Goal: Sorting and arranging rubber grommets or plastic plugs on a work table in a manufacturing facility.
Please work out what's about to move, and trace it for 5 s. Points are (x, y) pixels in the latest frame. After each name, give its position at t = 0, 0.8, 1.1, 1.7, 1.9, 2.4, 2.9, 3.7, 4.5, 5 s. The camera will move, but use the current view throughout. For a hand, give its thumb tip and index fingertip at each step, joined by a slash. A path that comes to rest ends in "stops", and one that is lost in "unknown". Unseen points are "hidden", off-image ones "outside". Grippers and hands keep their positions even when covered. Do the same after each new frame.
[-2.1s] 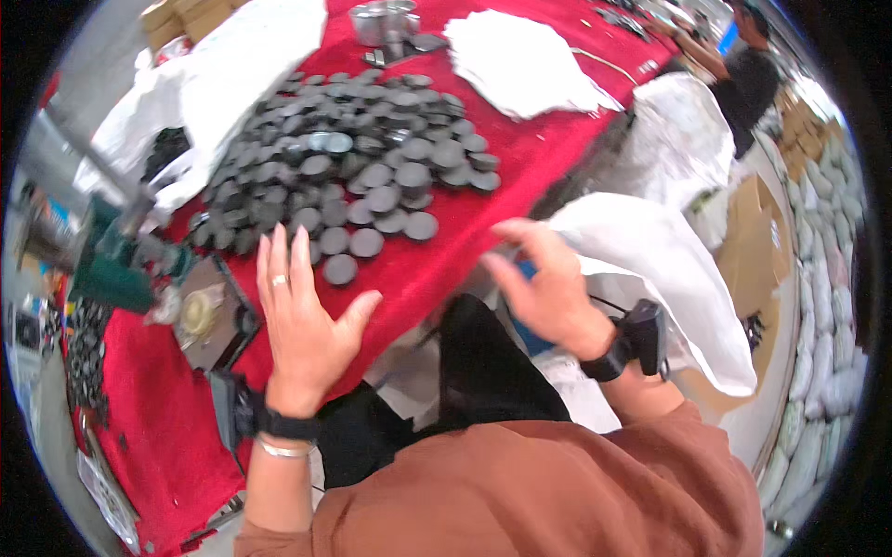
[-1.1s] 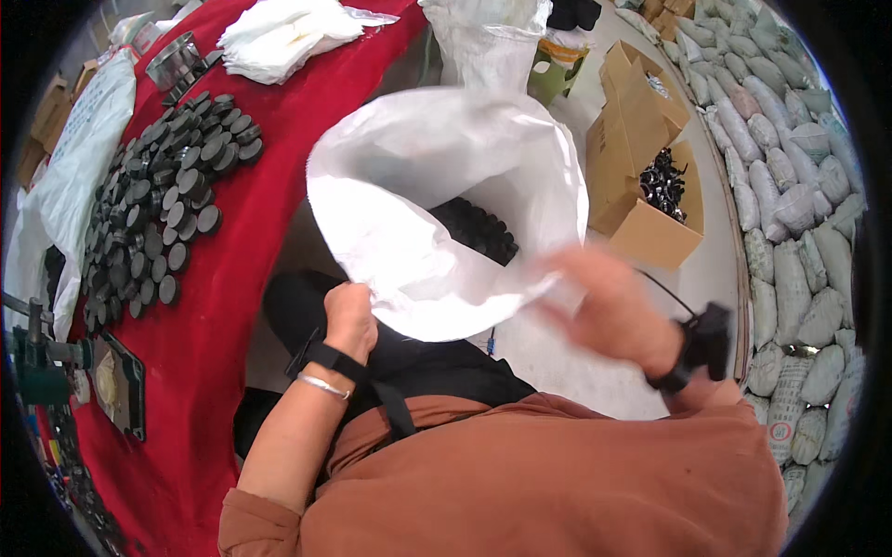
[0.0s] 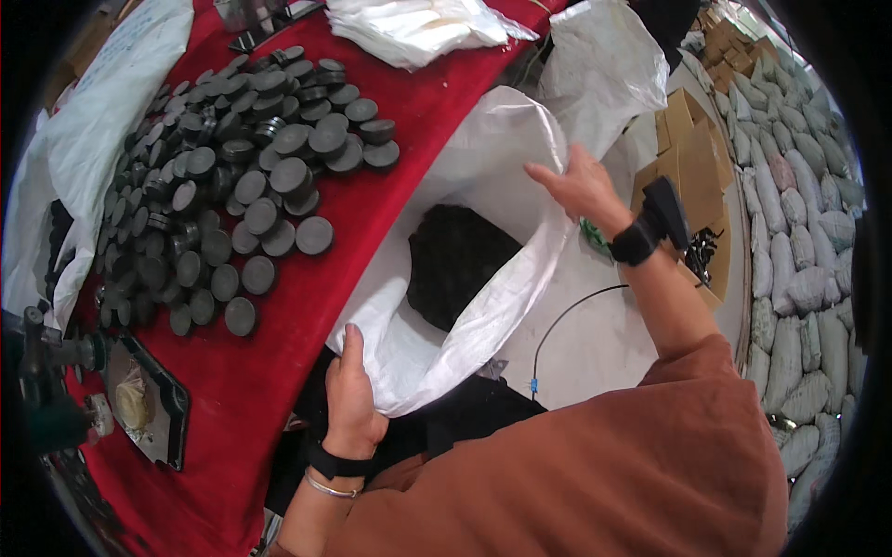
white woven sack: (460, 258) (447, 280) (449, 274) hidden hidden hidden hidden hidden hidden (422, 297)
handful of black round plugs: hidden hidden hidden hidden (288, 69) (297, 90) (331, 123) (425, 243) hidden hidden
left hand: (349, 324)/(382, 318) (290, 331)/(313, 323) (319, 356)/(319, 339) unknown
right hand: (538, 160)/(561, 147) (422, 358)/(421, 354) (425, 211)/(426, 183) (373, 101)/(381, 100) (262, 43)/(283, 38) (248, 95)/(255, 93) (292, 132)/(285, 125) (424, 261)/(404, 228) (433, 203)/(432, 194) (186, 180)/(193, 133)

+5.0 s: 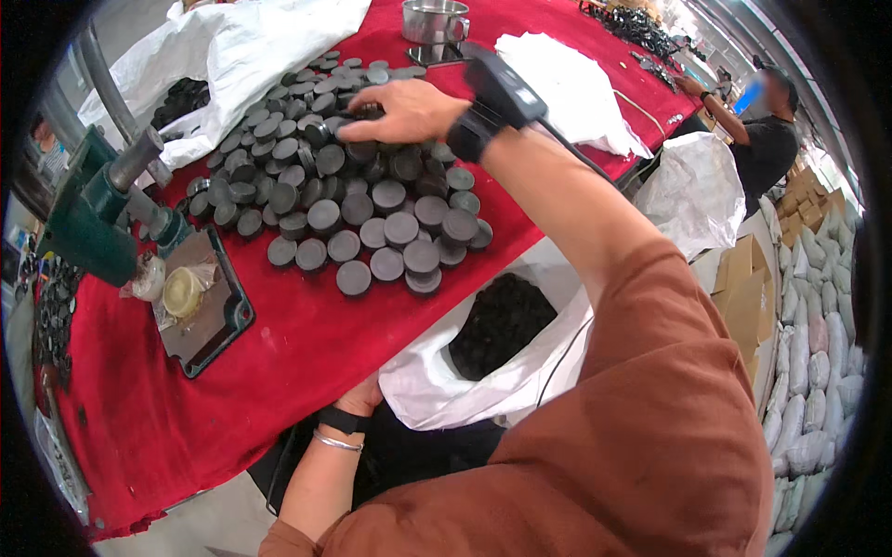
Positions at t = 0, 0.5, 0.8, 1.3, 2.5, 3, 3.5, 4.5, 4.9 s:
white woven sack: (495, 334) (495, 337) (496, 340) (493, 340) (481, 348) (482, 349) (489, 343) (496, 340) (483, 357)
handful of black round plugs: (362, 118) (412, 174) (461, 226) (462, 291) hidden hidden hidden hidden hidden
handful of black round plugs: hidden hidden hidden hidden (253, 233) (274, 277) (296, 271) (485, 327) hidden
handful of black round plugs: hidden hidden hidden hidden hidden hidden hidden (250, 231) (239, 213)
left hand: (372, 334)/(400, 325) (366, 331)/(398, 324) (381, 336)/(408, 325) (396, 345)/(410, 328) (408, 356)/(406, 330) (396, 342)/(407, 323) (403, 355)/(406, 329) (409, 341)/(421, 327) (407, 354)/(407, 325)
right hand: (344, 139)/(356, 105) (396, 205)/(387, 176) (462, 251)/(440, 219) (489, 290)/(475, 263) (248, 265)/(233, 236) (275, 351)/(242, 258) (295, 304)/(278, 278) (483, 338)/(474, 313) (250, 236)/(230, 208)

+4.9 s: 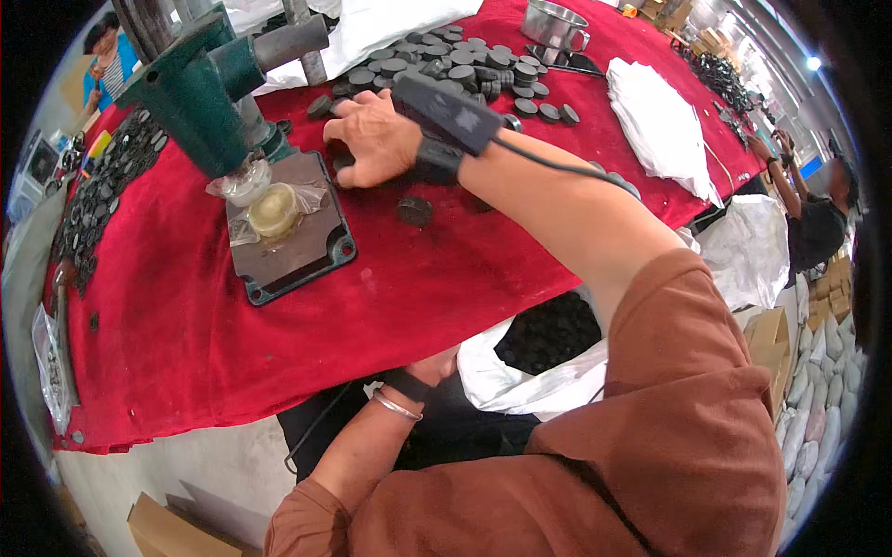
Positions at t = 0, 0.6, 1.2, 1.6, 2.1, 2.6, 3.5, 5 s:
white woven sack: (537, 355) (555, 339) (552, 346) (555, 351) (562, 331) (564, 329) (555, 332) (553, 335)
handful of black round plugs: (348, 150) (481, 238) (574, 325) hidden hidden hidden hidden hidden
left hand: (464, 336)/(470, 307) (462, 312)/(477, 297) (478, 309)/(494, 303) (462, 305)/(483, 297) (465, 311)/(481, 307) (454, 310)/(471, 305) stops
right hand: (354, 176)/(336, 144) (479, 264)/(465, 241) (558, 340)/(565, 311) (490, 299)/(485, 282) (551, 128)/(563, 117) (534, 145)/(531, 133) (520, 196)/(528, 147) (564, 248)/(543, 210)

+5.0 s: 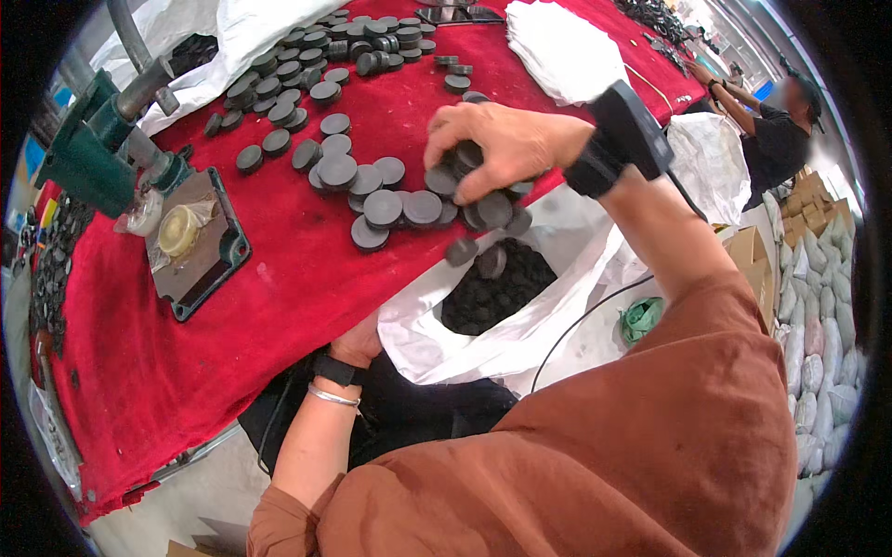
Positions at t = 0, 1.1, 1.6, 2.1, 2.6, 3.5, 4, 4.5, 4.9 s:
white woven sack: (495, 292) (456, 333) (491, 307) (497, 296) (494, 311) (471, 322) (486, 301) (500, 298) (489, 300)
handful of black round plugs: hidden (216, 138) (249, 144) (306, 192) (460, 262) hidden hidden hidden hidden
handful of black round plugs: hidden hidden hidden hidden hidden (279, 88) (322, 99) (449, 181) (505, 286)
left hand: (380, 285)/(399, 276) (399, 304)/(409, 288) (400, 296)/(417, 282) (408, 302)/(410, 278) (406, 288)/(424, 276) (398, 306)/(403, 288) (412, 311)/(407, 285) (384, 281)/(410, 274) (396, 282)/(422, 277)
right hand: (464, 199)/(436, 164) (206, 158)/(208, 133) (232, 176)/(240, 153) (310, 229)/(284, 207) (482, 293)/(455, 273) (258, 120)/(255, 91) (312, 121)/(301, 99) (448, 207)/(426, 177) (522, 296)/(515, 272)

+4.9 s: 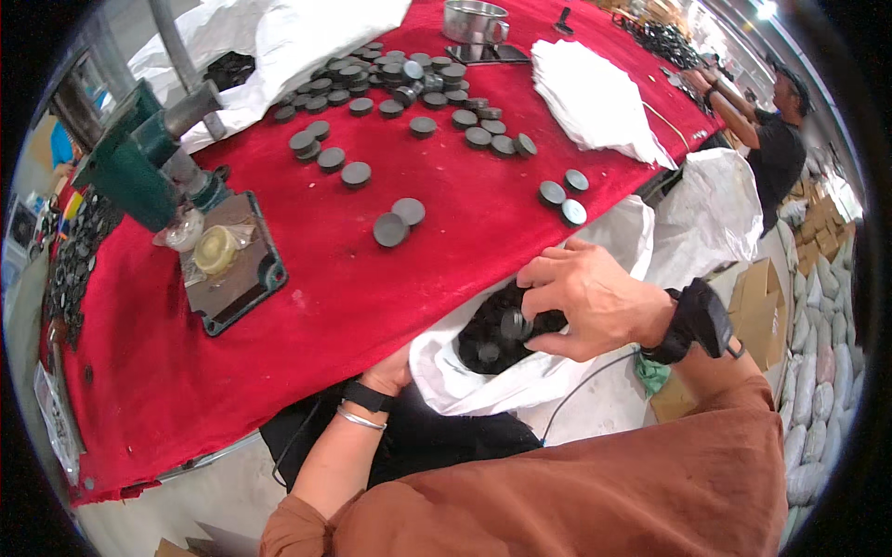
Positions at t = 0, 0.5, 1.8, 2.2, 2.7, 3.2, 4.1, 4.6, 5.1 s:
white woven sack: (509, 334) (502, 348) (480, 379) (518, 341) (514, 332) (517, 340) (521, 333) stops
handful of black round plugs: hidden hidden (413, 74) (420, 110) (466, 216) (500, 300) hidden hidden hidden
handful of black round plugs: hidden hidden hidden hidden (499, 111) (499, 111) (492, 118) (526, 220) hidden
left hand: (421, 312)/(446, 309) (429, 337)/(429, 312) (387, 337)/(412, 332) (390, 331)/(416, 325) (413, 319)/(434, 306) (418, 315)/(439, 306) (396, 333)/(402, 318) (414, 315)/(428, 307) (416, 317)/(435, 313)
right hand: (542, 333)/(537, 310) (286, 175)/(301, 144) (382, 62)/(409, 47) (398, 120)/(400, 97) (450, 242)/(434, 198) (527, 335)/(509, 311) (450, 110)/(454, 89) (511, 234)/(499, 200) (546, 159)/(580, 151)

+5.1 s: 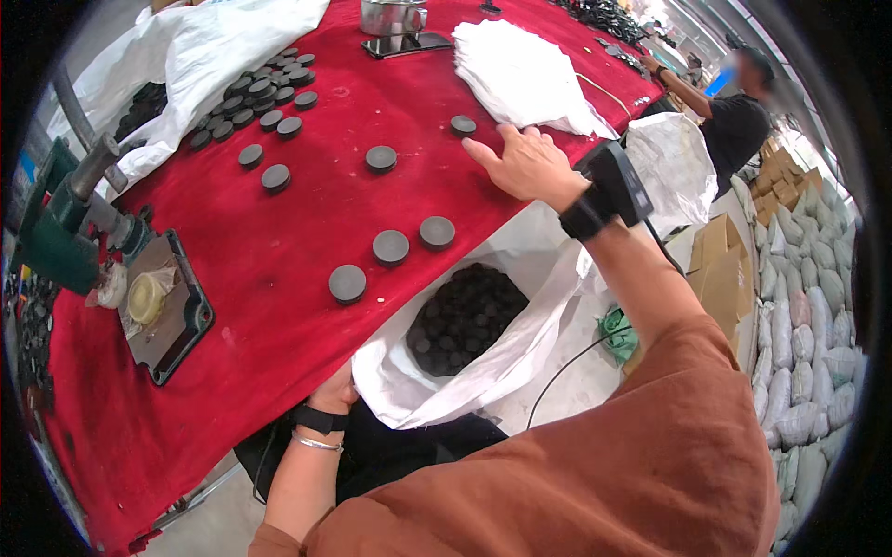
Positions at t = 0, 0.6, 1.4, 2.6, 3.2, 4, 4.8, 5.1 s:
white woven sack: (467, 323) (456, 339) (463, 331) (426, 387) (434, 366) (467, 347) (463, 325) (463, 330)
handful of black round plugs: hidden hidden (224, 103) (241, 78) (267, 131) (306, 123) (420, 241) (452, 284)
left hand: (357, 331)/(376, 323) (355, 327)/(369, 312) (361, 325)/(378, 314) (288, 323)/(303, 312) (282, 313)/(297, 303) (285, 322)/(301, 312) (333, 317)/(351, 308) (337, 318)/(355, 309)
right hand: (463, 148)/(502, 134) (310, 267)/(323, 227) (433, 280)/(448, 255) (231, 105)/(254, 81) (276, 138)/(270, 130) (268, 120)/(277, 118) (421, 265)/(405, 232) (470, 305)/(458, 293)

